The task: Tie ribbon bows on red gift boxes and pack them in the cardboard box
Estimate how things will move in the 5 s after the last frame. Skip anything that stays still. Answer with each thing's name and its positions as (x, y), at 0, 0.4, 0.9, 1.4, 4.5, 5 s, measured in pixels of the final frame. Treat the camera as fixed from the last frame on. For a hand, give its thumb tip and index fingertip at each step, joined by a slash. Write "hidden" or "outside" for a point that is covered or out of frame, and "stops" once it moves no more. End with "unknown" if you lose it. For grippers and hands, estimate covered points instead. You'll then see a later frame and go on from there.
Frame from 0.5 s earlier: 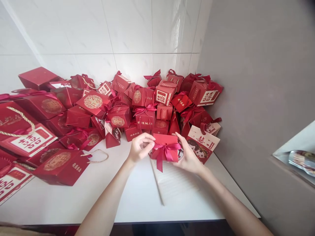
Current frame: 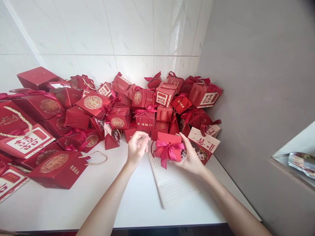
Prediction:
red gift box with cartoon print and ribbon bow: (169, 147) (169, 147) (171, 147) (173, 149) hidden outside
left hand: (148, 138)/(147, 139) (159, 141)/(156, 143) (169, 160)/(174, 161) (171, 165)/(180, 167) unknown
right hand: (170, 160)/(180, 132) (170, 158)/(180, 132) (170, 160)/(188, 135) (170, 162)/(189, 136) unknown

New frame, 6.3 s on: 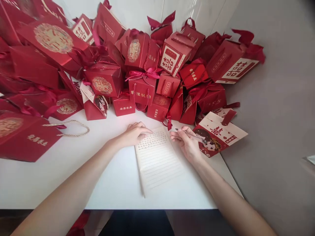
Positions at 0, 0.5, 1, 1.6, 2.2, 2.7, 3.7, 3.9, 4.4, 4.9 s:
black and clear pen: (190, 136) (188, 137) (186, 137) (185, 144) (175, 146) stops
red gift box with gold lettering and ribbon: (142, 88) (142, 88) (142, 88) (142, 88) (142, 88) (141, 87) (101, 189) (95, 212) (87, 230) (94, 206)
left hand: (145, 135)/(152, 134) (145, 135)/(152, 135) (145, 135)/(153, 135) (145, 135)/(151, 134) (105, 74)/(82, 53) (151, 87)/(130, 66) (77, 171)/(87, 151) (82, 186)/(83, 179) (67, 207)/(53, 223) outside
right hand: (180, 130)/(182, 131) (172, 134)/(179, 142) (172, 136)/(179, 142) (180, 133)/(176, 132) (184, 134)/(180, 132) (187, 134)/(182, 134) (122, 171)/(125, 174) (116, 182)/(131, 191) (120, 186)/(139, 199) (195, 145)/(202, 158)

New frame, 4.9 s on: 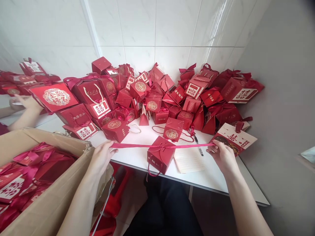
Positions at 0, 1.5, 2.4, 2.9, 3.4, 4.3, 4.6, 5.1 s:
left hand: (115, 141)/(114, 143) (132, 112)/(133, 108) (151, 155)/(144, 156) (148, 154)/(143, 160) (147, 153)/(145, 158) (145, 150)/(139, 158) (150, 147)/(145, 153) (148, 148)/(150, 150)
right hand: (212, 139)/(218, 148) (198, 113)/(208, 132) (167, 149)/(171, 156) (169, 151)/(172, 157) (170, 153)/(173, 158) (172, 149)/(176, 155) (164, 145)/(163, 148) (159, 146)/(154, 147)

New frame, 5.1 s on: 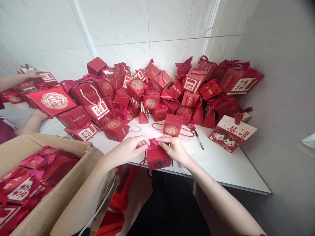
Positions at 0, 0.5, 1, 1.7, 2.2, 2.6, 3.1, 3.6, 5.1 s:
left hand: (147, 145)/(149, 147) (146, 144)/(150, 148) (157, 137)/(156, 142) (153, 145)/(153, 147) (156, 147)/(156, 149) (159, 143)/(160, 147) (160, 142)/(163, 148) (158, 140)/(163, 145) (150, 149)/(150, 153)
right hand: (158, 142)/(153, 144) (157, 143)/(154, 142) (157, 144)/(159, 139) (158, 144)/(160, 142) (162, 145)/(156, 143) (164, 142)/(160, 142) (166, 141)/(163, 142) (165, 146)/(163, 147) (164, 145)/(170, 153)

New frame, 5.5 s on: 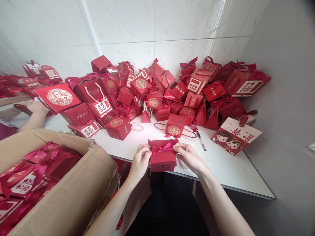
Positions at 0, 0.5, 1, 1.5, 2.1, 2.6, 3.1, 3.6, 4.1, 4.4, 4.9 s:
red gift box with gold lettering and ribbon: (163, 156) (163, 156) (163, 156) (157, 152) (160, 150) (162, 152) stops
left hand: (150, 151)/(149, 157) (154, 148)/(151, 156) (152, 149)/(150, 156) (142, 144)/(138, 139) (149, 147)/(150, 142) (156, 141)/(160, 139) (161, 144)/(164, 144) (162, 145)/(164, 145) (152, 138)/(146, 148) (151, 140)/(149, 149) (151, 142)/(148, 145)
right hand: (172, 145)/(176, 152) (170, 147)/(177, 156) (176, 148)/(179, 156) (182, 156)/(177, 155) (152, 161)/(146, 160) (162, 167)/(157, 166) (181, 150)/(179, 159) (171, 163)/(175, 174) (172, 137)/(178, 151) (171, 139)/(176, 148) (174, 139)/(178, 150)

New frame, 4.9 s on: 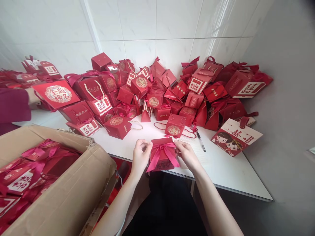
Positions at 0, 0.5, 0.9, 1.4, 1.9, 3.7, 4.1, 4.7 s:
black and clear pen: (201, 142) (201, 142) (201, 142) (201, 142) (201, 142) (201, 142) (206, 141) (213, 123)
red gift box with gold lettering and ribbon: (163, 155) (163, 155) (164, 156) (171, 155) (176, 168) hidden hidden hidden
red gift box with round gold emblem: (175, 127) (175, 127) (175, 127) (175, 127) (175, 127) (175, 127) (175, 127) (159, 120)
left hand: (150, 142)/(148, 145) (155, 145)/(153, 148) (159, 146)/(158, 145) (155, 154)/(151, 160) unknown
right hand: (174, 139)/(178, 151) (168, 166)/(174, 135) (168, 169)/(175, 138) (177, 165)/(196, 149) (180, 181)/(220, 156) (206, 140)/(204, 140) (204, 138)/(200, 132) (218, 126)/(211, 127)

